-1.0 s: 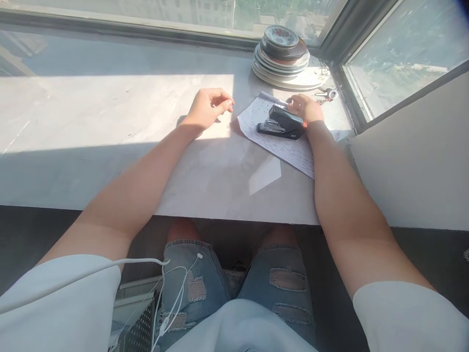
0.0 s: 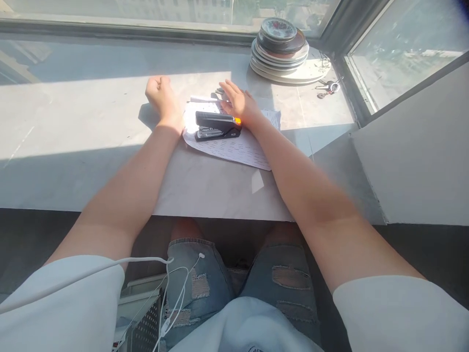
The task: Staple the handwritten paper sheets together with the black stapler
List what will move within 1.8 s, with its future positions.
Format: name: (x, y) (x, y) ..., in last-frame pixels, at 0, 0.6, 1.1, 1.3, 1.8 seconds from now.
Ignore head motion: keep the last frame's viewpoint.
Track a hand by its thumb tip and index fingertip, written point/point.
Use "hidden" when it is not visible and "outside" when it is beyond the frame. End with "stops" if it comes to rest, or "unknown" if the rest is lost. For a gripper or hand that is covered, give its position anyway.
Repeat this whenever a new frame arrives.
black stapler: (218, 126) (252, 130) (232, 129) (229, 132) (234, 134)
handwritten paper sheets: (231, 135) (256, 137) (235, 134) (233, 134) (238, 138)
long strip of staples: hidden (209, 92) (209, 92) (195, 98) hidden
left hand: (165, 83)/(168, 85) (226, 111)/(227, 106) (188, 89)/(195, 92) (198, 90)/(197, 89) (199, 96)/(202, 102)
right hand: (222, 103)/(217, 87) (247, 105)/(243, 95) (220, 108)/(210, 102) (215, 109)/(202, 104) (231, 111)/(217, 108)

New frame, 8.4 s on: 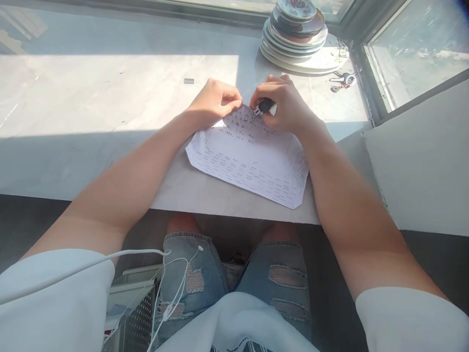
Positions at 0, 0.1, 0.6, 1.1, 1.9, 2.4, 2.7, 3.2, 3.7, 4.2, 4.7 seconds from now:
black stapler: (265, 106) (263, 104) (257, 105) (255, 108) (252, 113) (253, 104) (253, 105) (252, 103) (251, 112) (260, 101) (265, 91)
handwritten paper sheets: (249, 155) (250, 155) (249, 153) (250, 149) (249, 149) (250, 148) (249, 147) (250, 146) (249, 148) (251, 147) (252, 145)
left hand: (246, 116)/(246, 117) (245, 112)/(247, 114) (241, 109)/(247, 109) (236, 102)/(243, 105) (234, 109)/(244, 106) (236, 104)/(248, 99) (236, 101)/(247, 98) (233, 103)/(243, 102) (234, 110)/(244, 103) (240, 107)/(250, 102) (244, 123)/(249, 123)
right hand: (251, 120)/(253, 112) (251, 117)/(251, 110) (242, 121)/(241, 109) (245, 132)/(245, 117) (236, 108)/(229, 102) (240, 115)/(238, 85) (238, 115)/(238, 97) (238, 112)/(231, 104) (241, 102)/(230, 97) (245, 113)/(251, 102) (246, 99)/(260, 90)

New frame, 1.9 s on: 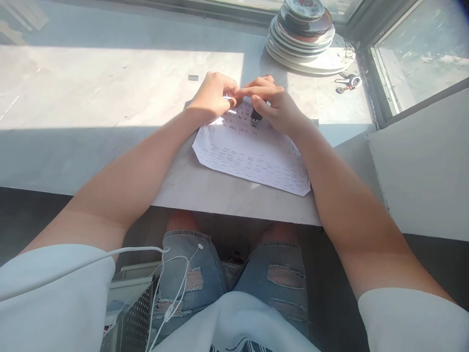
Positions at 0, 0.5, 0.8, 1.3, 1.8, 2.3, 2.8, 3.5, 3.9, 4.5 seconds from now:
black stapler: (256, 111) (258, 103) (258, 104) (257, 102) (255, 110) (265, 99) (270, 90) (267, 91) (262, 100) (261, 100)
handwritten paper sheets: (252, 149) (252, 147) (252, 146) (253, 145) (252, 147) (254, 146) (256, 144) (256, 141) stops
left hand: (238, 107)/(248, 105) (240, 103)/(252, 98) (241, 99)/(252, 97) (237, 101)/(247, 101) (238, 108)/(248, 102) (244, 106)/(254, 100) (248, 122)/(253, 123) (244, 115)/(249, 114) (239, 114)/(247, 117) (240, 107)/(243, 113)
right hand: (241, 106)/(233, 101) (244, 114)/(243, 83) (241, 113)/(242, 95) (242, 111)/(235, 102) (246, 101)/(235, 95) (249, 112)/(256, 100) (251, 97)/(264, 89) (258, 88)/(264, 80) (248, 107)/(254, 95) (251, 95)/(256, 93)

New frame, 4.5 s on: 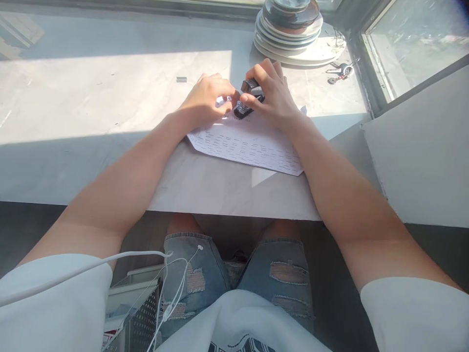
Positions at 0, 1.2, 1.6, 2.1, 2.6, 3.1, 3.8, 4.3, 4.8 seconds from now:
black stapler: (250, 98) (251, 95) (249, 95) (254, 92) (243, 77) (245, 73) (250, 78) (246, 105) (244, 112)
left hand: (230, 105)/(234, 112) (238, 102)/(239, 96) (240, 101)/(246, 91) (240, 98)/(244, 90) (233, 90)/(235, 82) (233, 78)/(220, 74) (218, 68)/(218, 69) (232, 81)/(229, 76) (240, 84)/(230, 76)
right hand: (239, 93)/(245, 90) (266, 68)/(262, 82) (268, 58)/(263, 78) (245, 97)/(250, 87) (241, 90)/(239, 87) (243, 74)/(232, 89) (242, 93)/(244, 71) (238, 110)/(243, 106) (237, 104)/(240, 98)

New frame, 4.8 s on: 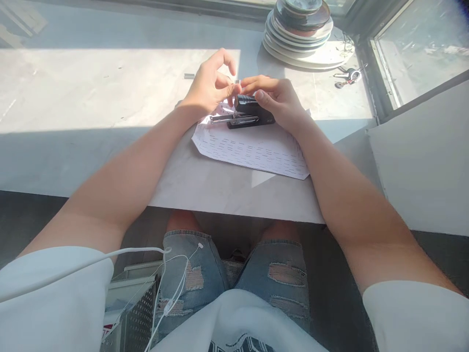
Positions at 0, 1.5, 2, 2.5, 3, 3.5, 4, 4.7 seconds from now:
black stapler: (251, 111) (253, 111) (253, 111) (253, 108) (253, 106) (253, 103) stops
long strip of staples: (189, 75) hidden hidden hidden (199, 58) (214, 60) hidden hidden
short strip of staples: (237, 83) hidden hidden (309, 88) stops
left hand: (250, 82)/(238, 75) (228, 90)/(221, 83) (222, 89)/(213, 87) (217, 85)/(212, 80) (191, 76)/(206, 60) (228, 54)/(225, 54) (236, 64)/(242, 61) (245, 86)/(249, 78)
right hand: (247, 102)/(248, 97) (299, 82)/(295, 87) (301, 98)/(303, 91) unknown

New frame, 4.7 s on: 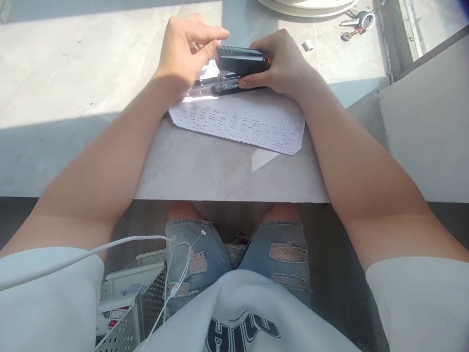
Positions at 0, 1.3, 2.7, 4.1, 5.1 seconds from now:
black stapler: (240, 68) (248, 54) (248, 54) (260, 55) (265, 21)
left hand: (227, 46)/(232, 35) (219, 72)/(230, 62) (224, 62)/(234, 66) (236, 79)/(235, 38) (219, 67)/(226, 63)
right hand: (242, 89)/(264, 73) (250, 76)/(268, 61) (245, 74)/(268, 63) (252, 69)/(260, 60) (257, 42)/(267, 32)

